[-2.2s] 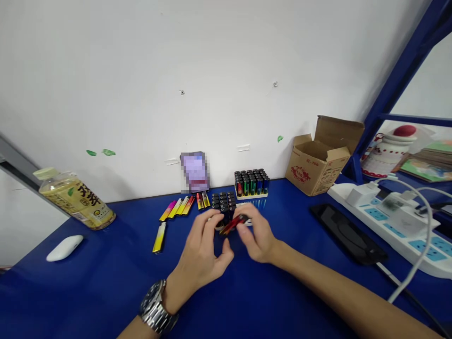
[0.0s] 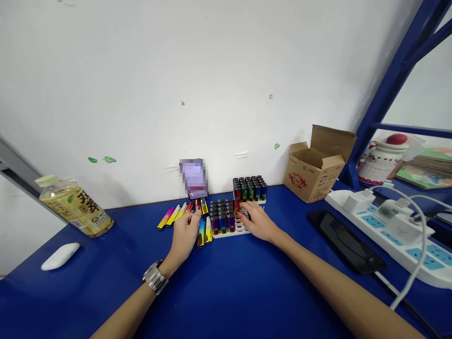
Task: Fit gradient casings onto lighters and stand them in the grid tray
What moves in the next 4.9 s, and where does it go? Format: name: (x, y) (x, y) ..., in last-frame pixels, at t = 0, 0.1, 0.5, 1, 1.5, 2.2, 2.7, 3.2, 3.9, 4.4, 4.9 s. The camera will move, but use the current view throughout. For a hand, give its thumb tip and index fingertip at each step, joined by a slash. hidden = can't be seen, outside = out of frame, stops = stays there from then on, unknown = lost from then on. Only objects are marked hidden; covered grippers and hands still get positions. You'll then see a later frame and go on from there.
white-yellow gradient lighter: hidden (193, 216) (196, 221) (220, 235) (245, 205) (237, 211) (237, 212) hidden hidden hidden hidden
blue-yellow gradient lighter: (201, 233) (201, 233) (201, 233) (201, 233) (201, 225) (193, 217) (194, 223) (225, 230) (238, 212) stops
white-yellow gradient lighter: (208, 230) (208, 230) (208, 230) (208, 230) (208, 230) (208, 230) (208, 230) (208, 230) (203, 227) (193, 213) (189, 218)
right hand: (239, 213)/(236, 210) (239, 214)/(235, 210) (240, 213)/(236, 207) (223, 240)/(219, 233) (250, 202)/(251, 199) (237, 214)/(242, 222) (239, 215)/(242, 222) (225, 234)/(221, 225) (242, 212)/(237, 207) (240, 213)/(237, 208) (239, 214)/(238, 201)

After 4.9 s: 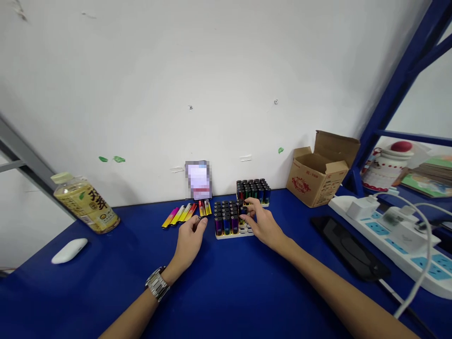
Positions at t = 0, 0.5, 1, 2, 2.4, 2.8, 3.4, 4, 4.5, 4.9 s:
white-yellow gradient lighter: (196, 217) (191, 222) (189, 222) (247, 210) (242, 208) (245, 209) stops
pink-yellow gradient lighter: (169, 218) (169, 218) (169, 218) (169, 218) (176, 216) (182, 214) (193, 211) (194, 223) stops
right hand: (244, 215)/(243, 203) (242, 220)/(243, 207) (242, 220)/(243, 206) (255, 205)/(251, 202) (252, 208)/(243, 200) (248, 213)/(248, 213) (247, 214)/(249, 217) (247, 215)/(249, 216) stops

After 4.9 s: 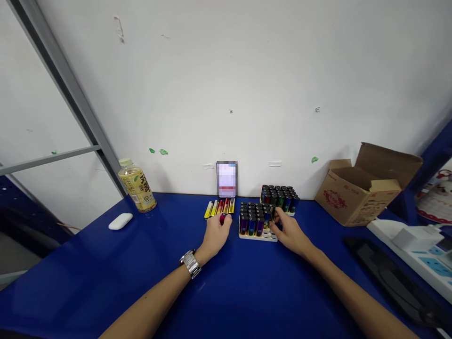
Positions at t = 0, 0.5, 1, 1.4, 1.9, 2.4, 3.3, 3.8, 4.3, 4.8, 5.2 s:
pink-yellow gradient lighter: (222, 218) (227, 222) (255, 229) (282, 213) (270, 224) (267, 225) (268, 219) hidden hidden hidden hidden
yellow gradient lighter: (208, 209) (208, 209) (208, 209) (209, 207) (208, 206) (215, 204) (230, 216) (259, 234) (271, 228) stops
left hand: (229, 213)/(223, 227) (234, 219)/(229, 226) (247, 240)/(248, 227) (208, 210)/(207, 206) (205, 210)/(207, 209) (220, 205)/(215, 216) (236, 216)/(223, 225) (251, 242)/(253, 230) (215, 212)/(216, 214) (211, 208)/(212, 208) (225, 209)/(222, 219)
right hand: (270, 222)/(271, 220) (277, 219)/(276, 204) (265, 230)/(261, 226) (288, 212)/(289, 210) (270, 223)/(272, 229) (267, 228)/(273, 236) (271, 226)/(275, 227) (266, 237)/(260, 233) (277, 225)/(273, 227) (268, 226)/(271, 212) (272, 223)/(272, 214)

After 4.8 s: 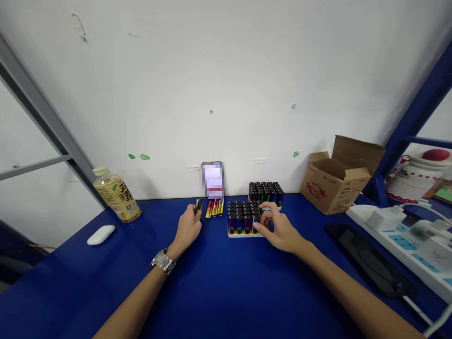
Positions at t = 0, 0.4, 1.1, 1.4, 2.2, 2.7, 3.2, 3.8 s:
white-yellow gradient lighter: (198, 204) (206, 211) (212, 218) (216, 222) (270, 207) (262, 210) (261, 211) hidden
orange-red gradient lighter: (209, 209) (209, 209) (209, 209) (209, 209) (210, 206) (206, 212) (204, 208) (254, 221)
left hand: (199, 211)/(200, 211) (212, 211)/(209, 221) (216, 217)/(210, 230) (223, 219)/(216, 230) (210, 215)/(212, 207) (204, 216)/(202, 220) (202, 211)/(202, 211) (247, 244)/(252, 232)
right hand: (255, 223)/(257, 209) (258, 220)/(259, 211) (256, 221)/(256, 212) (258, 221)/(259, 210) (278, 203)/(276, 203) (264, 211)/(261, 212) (260, 215)/(261, 220) (252, 222)/(249, 225)

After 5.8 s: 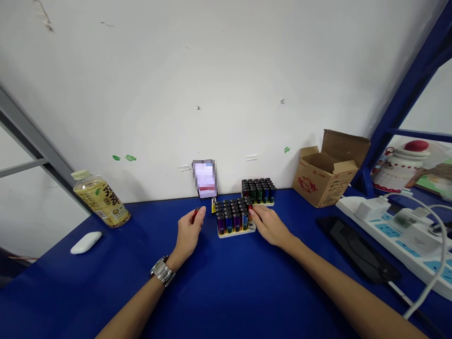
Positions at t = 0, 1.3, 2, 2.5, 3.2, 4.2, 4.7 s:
red-yellow gradient lighter: (196, 214) (259, 209) (252, 213) (251, 215) (251, 215) hidden hidden
white-yellow gradient lighter: (214, 205) (214, 205) (206, 215) (203, 209) (203, 219) (259, 210) (253, 218)
left hand: (203, 208)/(198, 222) (204, 214)/(212, 200) (204, 219)/(205, 216) (205, 208)/(204, 214) (203, 208)/(201, 228) (219, 221)/(213, 209) (234, 229)/(225, 202)
right hand: (250, 209)/(254, 222) (271, 202)/(264, 199) (254, 212)/(248, 203) (253, 212)/(250, 201) (252, 215)/(249, 202) (265, 207)/(264, 210) (255, 216)/(259, 222)

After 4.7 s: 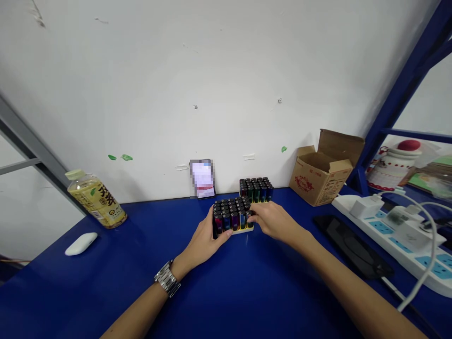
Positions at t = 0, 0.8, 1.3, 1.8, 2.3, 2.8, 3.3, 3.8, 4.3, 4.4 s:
white-yellow gradient lighter: (251, 218) (256, 218) (260, 219) stops
white grid tray of lighters: (233, 217) (241, 215) stops
bunch of purple and blue gradient lighters: (218, 221) (228, 220) (228, 221) (222, 219) (219, 216) (215, 213) (203, 215) (203, 218) hidden hidden
green-yellow gradient lighter: hidden hidden hidden hidden hidden (223, 216) (218, 218) (218, 218) (216, 210) (213, 208)
left hand: (232, 228)/(223, 201) (219, 202)/(222, 196) (229, 223)/(227, 223) (227, 220)/(225, 218) (229, 215)/(224, 213) (227, 208)/(220, 217) (208, 209)/(203, 218) (201, 208)/(192, 211) (214, 214)/(213, 202) (210, 210)/(209, 199)
right hand: (253, 215)/(256, 221) (257, 199)/(248, 194) (261, 201)/(252, 197) (259, 201)/(252, 198) stops

